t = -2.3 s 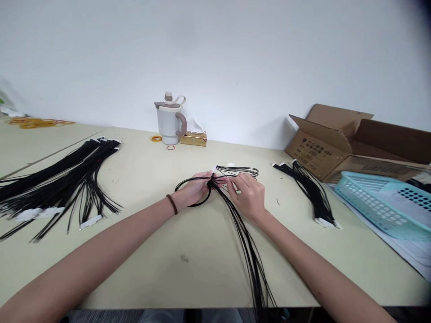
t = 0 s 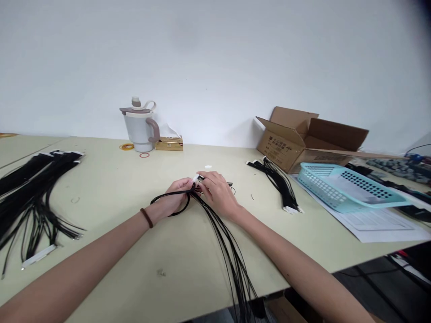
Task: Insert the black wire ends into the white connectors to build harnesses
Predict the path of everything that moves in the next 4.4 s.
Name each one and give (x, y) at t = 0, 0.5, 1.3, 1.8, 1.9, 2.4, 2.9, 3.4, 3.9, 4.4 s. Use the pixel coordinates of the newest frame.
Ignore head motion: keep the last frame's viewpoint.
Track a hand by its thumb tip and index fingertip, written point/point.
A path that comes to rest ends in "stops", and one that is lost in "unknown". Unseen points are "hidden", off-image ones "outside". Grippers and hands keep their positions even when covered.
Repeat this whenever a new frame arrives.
left hand: (196, 182)/(196, 187) (191, 181)/(191, 180) (191, 181)/(192, 181) (194, 182)/(193, 183) (194, 182)/(193, 183) (190, 178)/(191, 180) (188, 178)/(189, 179) (189, 178)/(191, 181) (191, 178)/(192, 182) (197, 182)/(197, 191)
right hand: (203, 185)/(200, 188) (202, 192)/(197, 190) (201, 192)/(193, 191) (199, 191)/(195, 191) (199, 190)/(195, 191) (216, 173)/(210, 177) (223, 173)/(218, 172) (209, 184)/(209, 186) (209, 184)/(210, 187) (202, 187)/(204, 191)

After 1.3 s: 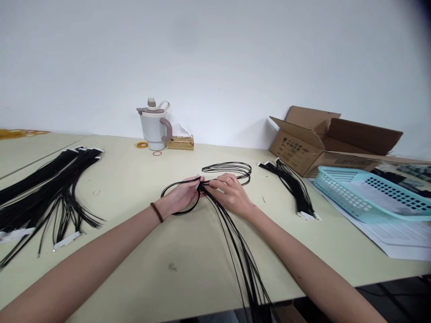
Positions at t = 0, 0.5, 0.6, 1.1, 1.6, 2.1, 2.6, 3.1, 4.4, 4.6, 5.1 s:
left hand: (202, 179)/(203, 179) (205, 180)/(204, 181) (205, 181)/(204, 182) (201, 177)/(202, 179) (199, 176)/(200, 178) (200, 176)/(202, 179) (202, 176)/(203, 181) (209, 181)/(208, 189) (204, 179)/(206, 182) stops
right hand: (212, 191)/(204, 190) (210, 190)/(206, 190) (210, 189)/(206, 190) (229, 172)/(222, 176) (235, 173)/(230, 171) (220, 183)/(220, 185) (221, 183)/(221, 187) (213, 186)/(214, 190) (228, 175)/(222, 175) (260, 158)/(255, 152) (216, 184)/(217, 189)

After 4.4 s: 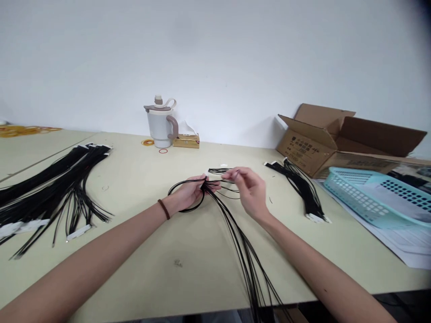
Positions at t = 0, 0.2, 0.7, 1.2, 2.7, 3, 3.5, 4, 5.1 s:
left hand: (210, 177)/(211, 179) (209, 179)/(208, 180) (208, 175)/(210, 179) (209, 175)/(210, 179) (209, 173)/(209, 179) (209, 174)/(209, 180) (212, 176)/(213, 184) (215, 179)/(214, 188) (208, 179)/(209, 180)
right hand: (235, 174)/(229, 173) (269, 156)/(264, 150) (222, 182)/(223, 187) (221, 182)/(223, 188) (221, 181)/(223, 188) (220, 182)/(223, 189) (219, 181)/(220, 184) (219, 185)/(217, 189) (218, 192)/(211, 190)

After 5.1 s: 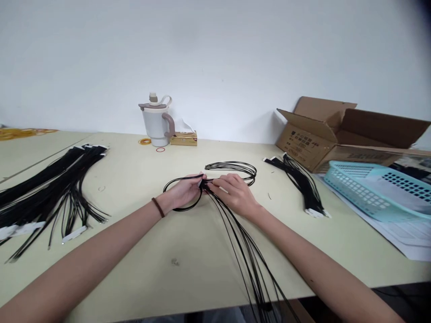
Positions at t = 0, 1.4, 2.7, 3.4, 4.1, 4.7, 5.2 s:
right hand: (215, 190)/(208, 188) (244, 164)/(236, 167) (218, 177)/(219, 182) (214, 178)/(216, 183) (216, 177)/(212, 181) (208, 191)/(205, 192) (213, 187)/(206, 185)

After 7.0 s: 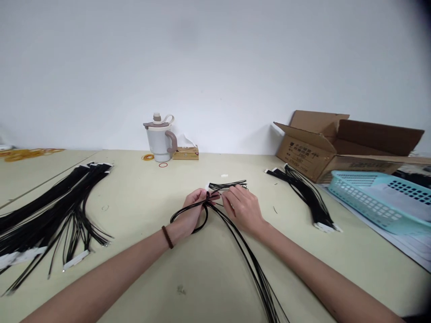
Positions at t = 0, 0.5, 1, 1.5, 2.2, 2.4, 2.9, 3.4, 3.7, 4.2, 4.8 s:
left hand: (209, 189)/(214, 196) (212, 191)/(213, 200) (213, 191)/(215, 201) (216, 194)/(217, 204) (203, 188)/(204, 191) (204, 189)/(206, 192) (204, 190)/(205, 193) (210, 193)/(210, 196) (210, 194)/(210, 197) (209, 193)/(209, 194) (211, 195)/(211, 198)
right hand: (224, 196)/(225, 203) (226, 195)/(228, 207) (223, 196)/(224, 202) (222, 198)/(221, 205) (225, 206)/(222, 205) (231, 199)/(225, 200) (226, 205)/(215, 204) (217, 205)/(214, 206) (217, 206)/(214, 206) (219, 206)/(212, 203) (221, 209)/(213, 207)

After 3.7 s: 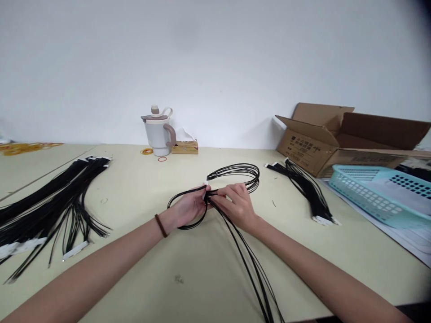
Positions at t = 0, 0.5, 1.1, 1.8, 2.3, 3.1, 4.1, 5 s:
right hand: (215, 198)/(212, 199) (217, 198)/(210, 195) (219, 202)/(211, 200) (218, 201)/(213, 200) (218, 201)/(212, 201) (267, 163)/(264, 152) (223, 191)/(223, 193) (223, 193)/(226, 203)

